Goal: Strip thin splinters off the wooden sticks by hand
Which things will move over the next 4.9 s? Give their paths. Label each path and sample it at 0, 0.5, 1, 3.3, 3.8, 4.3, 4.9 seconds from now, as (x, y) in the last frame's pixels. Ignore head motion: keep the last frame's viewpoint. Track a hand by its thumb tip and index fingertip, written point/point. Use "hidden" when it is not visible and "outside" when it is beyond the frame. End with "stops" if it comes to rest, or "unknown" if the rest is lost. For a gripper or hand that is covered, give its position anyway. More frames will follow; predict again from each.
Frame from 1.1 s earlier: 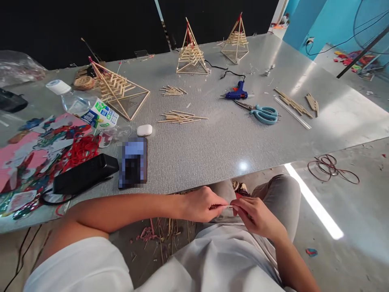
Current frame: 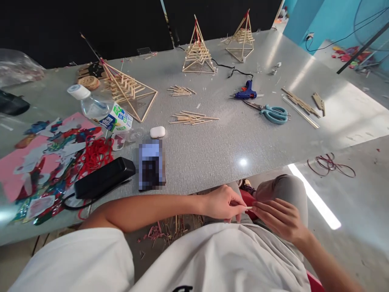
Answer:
short thin wooden stick: (247, 208) (248, 202) (248, 201) hidden (181, 78) hidden hidden
short thin wooden stick: hidden hidden hidden hidden hidden (192, 93) (265, 206)

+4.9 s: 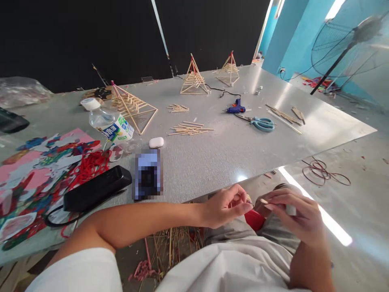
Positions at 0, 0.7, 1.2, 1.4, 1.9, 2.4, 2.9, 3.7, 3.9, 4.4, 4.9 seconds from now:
short thin wooden stick: (265, 202) (244, 198) (243, 198) (244, 196) (244, 193) (242, 191) (242, 196) (245, 199) (244, 197) (243, 196) (244, 194)
left hand: (254, 206)/(246, 205) (246, 191)/(235, 209) (245, 196)/(228, 207) (244, 193)/(231, 205) (243, 187)/(233, 203) (244, 189)/(230, 206) (243, 192)/(231, 206) (243, 195)/(229, 205) (243, 194)/(231, 205) stops
right hand: (272, 202)/(270, 206) (250, 201)/(248, 201) (250, 207)/(246, 208) (281, 194)/(277, 202) (255, 191)/(250, 189) (249, 198)/(240, 191) (248, 198)/(242, 202) (248, 200)/(246, 204) (246, 199)/(242, 200) (245, 199)/(244, 201) (248, 198)/(241, 197)

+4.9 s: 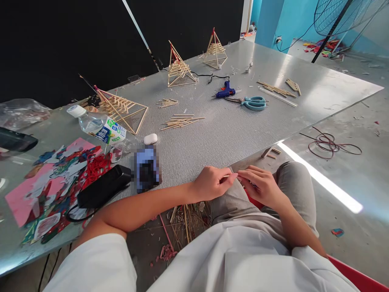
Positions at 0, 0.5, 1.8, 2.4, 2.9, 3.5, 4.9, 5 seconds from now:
short thin wooden stick: (236, 174) (237, 179) (238, 184) (237, 181) (237, 180) (236, 178) (241, 178) (243, 179)
left hand: (234, 176)/(227, 185) (234, 179)/(233, 187) (241, 185)/(227, 197) (241, 179)/(230, 191) (243, 184)/(232, 194) (242, 179)/(228, 193) (241, 176)/(229, 191) (244, 179)/(238, 192)
right hand: (240, 178)/(233, 178) (241, 178)/(241, 182) (243, 183)/(244, 192) (243, 175)/(243, 186) (242, 179)/(244, 188) (239, 174)/(243, 185) (245, 178)/(243, 178) (247, 179)/(247, 179)

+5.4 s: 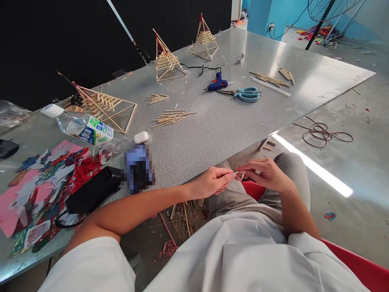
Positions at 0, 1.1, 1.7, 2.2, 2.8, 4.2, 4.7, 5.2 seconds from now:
short thin wooden stick: (236, 173) (234, 166) (235, 169) (236, 166) (236, 170) (241, 177) (233, 178) (232, 181)
left hand: (239, 175)/(235, 185) (235, 169)/(236, 178) (237, 172)/(238, 180) (236, 171)/(233, 177) (229, 177)/(236, 171) (227, 180)/(236, 175) (233, 180)/(235, 180) (234, 184)/(237, 185)
right hand: (241, 172)/(234, 172) (242, 167)/(239, 168) (238, 170)/(234, 167) (242, 166)/(239, 164) (241, 170)/(240, 171) (233, 189)/(241, 181) (237, 181)/(237, 185) (240, 181)/(235, 187)

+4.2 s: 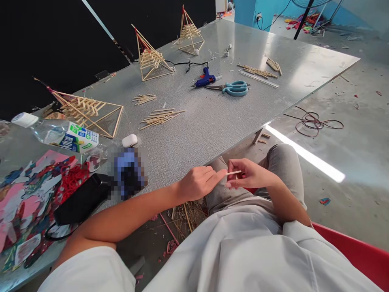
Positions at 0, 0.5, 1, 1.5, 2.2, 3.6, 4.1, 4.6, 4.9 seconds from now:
short thin wooden stick: (233, 173) (225, 174) (225, 177) (218, 165) (220, 165) (222, 170) (224, 166) (223, 169) (223, 169)
left hand: (219, 177)/(227, 171) (225, 176)/(227, 176) (226, 180)/(229, 180) (225, 169)/(225, 167) (223, 167)/(214, 179) (226, 170)/(222, 183) (227, 169)/(228, 174) (227, 170)/(229, 178) (226, 173)/(230, 177)
right hand: (225, 185)/(233, 176) (228, 178)/(230, 180) (232, 176)/(228, 183) (225, 170)/(224, 173) (225, 163)/(223, 168) (225, 171)/(230, 173) (228, 169)/(226, 168) (229, 170)/(225, 171) (234, 160)/(231, 160)

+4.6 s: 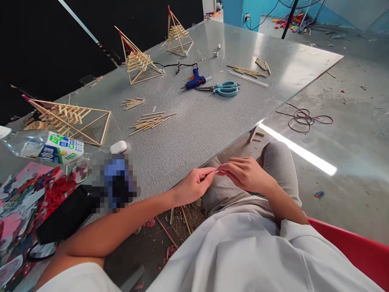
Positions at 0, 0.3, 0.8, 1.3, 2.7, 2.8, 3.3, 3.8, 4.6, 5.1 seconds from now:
left hand: (220, 173)/(223, 180) (219, 175)/(224, 179) (218, 175)/(222, 176) (218, 174)/(224, 179) (220, 176)/(223, 182) (220, 177)/(222, 185) (219, 174)/(221, 182) (220, 172)/(224, 174) (218, 171)/(225, 171) (223, 175)/(225, 177)
right hand: (222, 172)/(219, 173) (227, 162)/(224, 162) (230, 161)/(226, 157) (226, 172)/(219, 173) (225, 175)/(218, 177) (225, 176)/(219, 178) (224, 172)/(215, 173) (224, 171)/(216, 171) (244, 142)/(243, 144) (224, 174)/(213, 173)

